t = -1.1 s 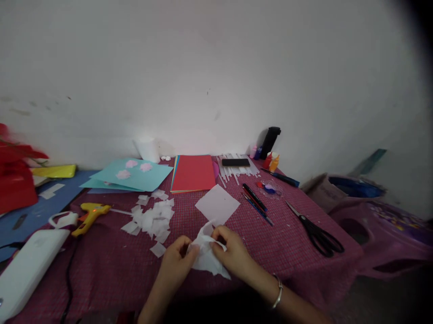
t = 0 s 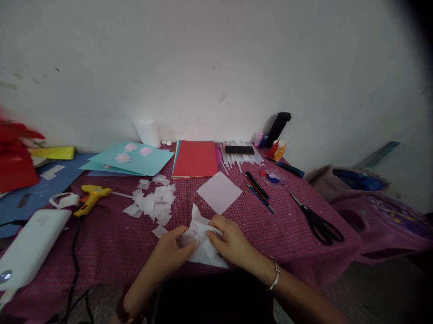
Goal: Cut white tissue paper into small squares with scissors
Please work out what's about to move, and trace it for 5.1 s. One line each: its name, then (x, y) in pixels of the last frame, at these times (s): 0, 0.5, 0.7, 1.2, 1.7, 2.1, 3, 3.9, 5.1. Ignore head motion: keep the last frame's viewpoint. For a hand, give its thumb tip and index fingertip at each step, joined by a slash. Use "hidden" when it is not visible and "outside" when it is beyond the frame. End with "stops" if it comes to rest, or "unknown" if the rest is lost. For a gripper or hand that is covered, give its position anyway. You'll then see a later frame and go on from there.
white tissue paper sheet: (204, 241) (201, 253) (200, 254) (219, 250) (218, 251) (209, 263) (203, 252) (209, 232) (203, 222)
left hand: (195, 241)/(193, 242) (193, 230)/(184, 240) (195, 230)/(189, 237) (213, 238)/(208, 248) (211, 240)/(206, 249) (195, 230)/(195, 240) (193, 215)/(192, 222) (196, 216)/(206, 222) (203, 224)/(200, 221)
right hand: (209, 232)/(211, 236) (205, 243)/(205, 246) (206, 245)/(206, 250) (217, 241)/(221, 241) (221, 237)/(225, 242) (215, 245)/(215, 247) (219, 246)/(216, 248) (218, 216)/(216, 223) (208, 210)/(206, 213)

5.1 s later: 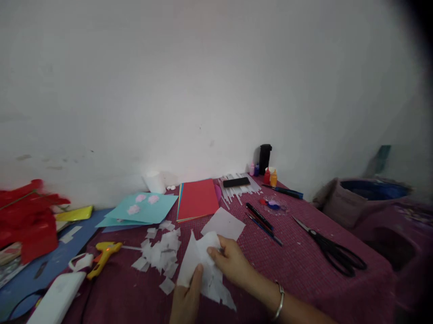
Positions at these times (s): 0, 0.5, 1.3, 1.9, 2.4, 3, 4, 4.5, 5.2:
white tissue paper sheet: (206, 265) (208, 266) (215, 268) (216, 275) (219, 284) (215, 272) (223, 268) (230, 273) (225, 274)
left hand: (206, 268)/(205, 265) (191, 245)/(192, 257) (223, 271)/(219, 289) (211, 263)/(206, 279) (214, 274)/(212, 289) (206, 267)/(207, 278) (212, 267)/(216, 273) (224, 287)/(224, 289) (214, 268)/(214, 279)
right hand: (209, 251)/(208, 254) (215, 254)/(207, 254) (221, 261)/(223, 264) (218, 264)/(220, 269) (218, 267)/(219, 268) (216, 252)/(218, 259) (230, 259)/(226, 248) (231, 261)/(235, 270) (229, 264)/(231, 264)

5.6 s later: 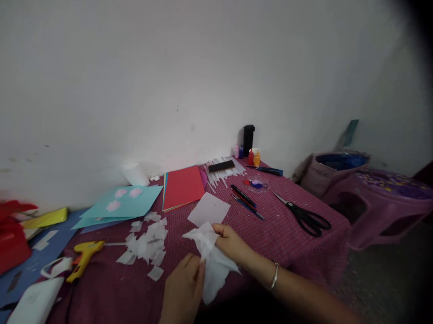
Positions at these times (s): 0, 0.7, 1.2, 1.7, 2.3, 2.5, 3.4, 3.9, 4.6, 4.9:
white tissue paper sheet: (212, 257) (207, 251) (212, 258) (208, 256) (206, 259) (205, 250) (202, 262) (206, 265) (204, 272) (205, 276)
left hand: (202, 261)/(204, 273) (190, 245)/(195, 255) (195, 260)/(201, 262) (192, 241)/(193, 255) (198, 242)/(202, 244) (201, 235)/(202, 239) unknown
right hand: (209, 239)/(208, 241) (215, 239)/(208, 239) (210, 237)/(211, 242) (210, 245)/(208, 249) (207, 244)/(207, 248) (203, 235)/(204, 233) (206, 259)/(205, 260) (208, 260)/(205, 264) stops

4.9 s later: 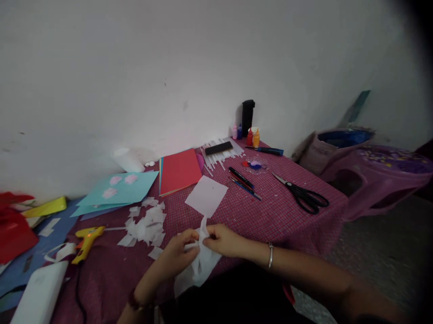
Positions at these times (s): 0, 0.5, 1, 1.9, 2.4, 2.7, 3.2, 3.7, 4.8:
white tissue paper sheet: (202, 257) (198, 254) (196, 257) (200, 266) (203, 267) (202, 271) (200, 270) (199, 268) (205, 231)
left hand: (194, 251)/(201, 246) (186, 265)/(198, 234) (183, 258)/(188, 248) (185, 253)/(191, 257) (198, 259)/(198, 262) (199, 262)/(198, 261) (198, 258)/(197, 262) (195, 263)/(195, 265) (180, 239)/(172, 224)
right hand: (206, 244)/(204, 247) (207, 249)/(206, 251) (201, 248)/(200, 251) (197, 264)/(186, 230) (201, 254)/(199, 249) (205, 251)/(201, 249) (201, 262)/(203, 256) (204, 258)/(204, 254) (209, 226)/(205, 223)

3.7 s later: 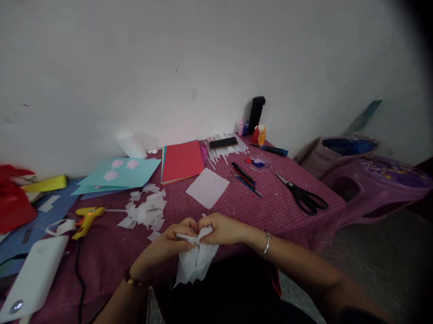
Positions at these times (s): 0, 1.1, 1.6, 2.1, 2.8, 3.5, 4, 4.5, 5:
white tissue paper sheet: (198, 253) (205, 220) (208, 218) (208, 219) (206, 207) (218, 229) (212, 228) stops
torn white tissue paper sheet: hidden (181, 223) (178, 236) (181, 236) (191, 234) (203, 217) (196, 245) (191, 240) (195, 239)
left hand: (195, 247)/(194, 250) (181, 225)/(173, 210) (179, 220)/(181, 216) (171, 225)/(170, 217) (192, 204)/(187, 208) (213, 223)/(211, 224) (191, 223)/(195, 222) (190, 218)/(188, 232) (197, 228)/(194, 199)
right hand: (203, 244)/(203, 241) (210, 215)/(206, 212) (216, 211)/(210, 208) (214, 210)/(207, 209) (224, 202)/(208, 206) (224, 234)/(220, 228) (207, 222)/(205, 222) (206, 214)/(209, 215) (206, 217)/(206, 216)

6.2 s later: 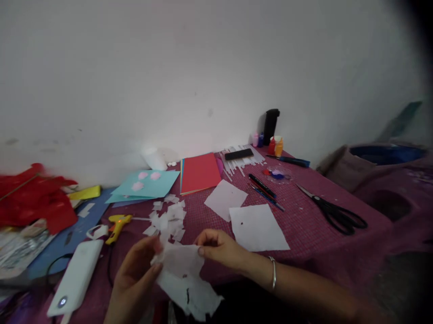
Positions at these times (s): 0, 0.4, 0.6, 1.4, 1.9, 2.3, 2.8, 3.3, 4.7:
white tissue paper sheet: (258, 227) (258, 227) (258, 227) (261, 219) (258, 216) (261, 215) (263, 219) (262, 225) (250, 232)
torn white tissue paper sheet: (185, 279) (191, 268) (199, 231) (200, 206) stops
left hand: (165, 258)/(157, 239) (177, 263)/(185, 260) (189, 230)/(188, 231) (247, 229)/(249, 233) (272, 235)/(276, 238) (276, 237)/(277, 237) (262, 228)/(262, 230) (262, 221)/(259, 222) (240, 218)/(238, 219)
right hand: (197, 253)/(200, 251) (206, 233)/(205, 232) (213, 207)/(211, 207) (273, 202)/(269, 201) (298, 221)/(293, 219) (299, 230)/(292, 227) (277, 230)/(277, 229) (264, 225)/(265, 223) (242, 219)/(242, 219)

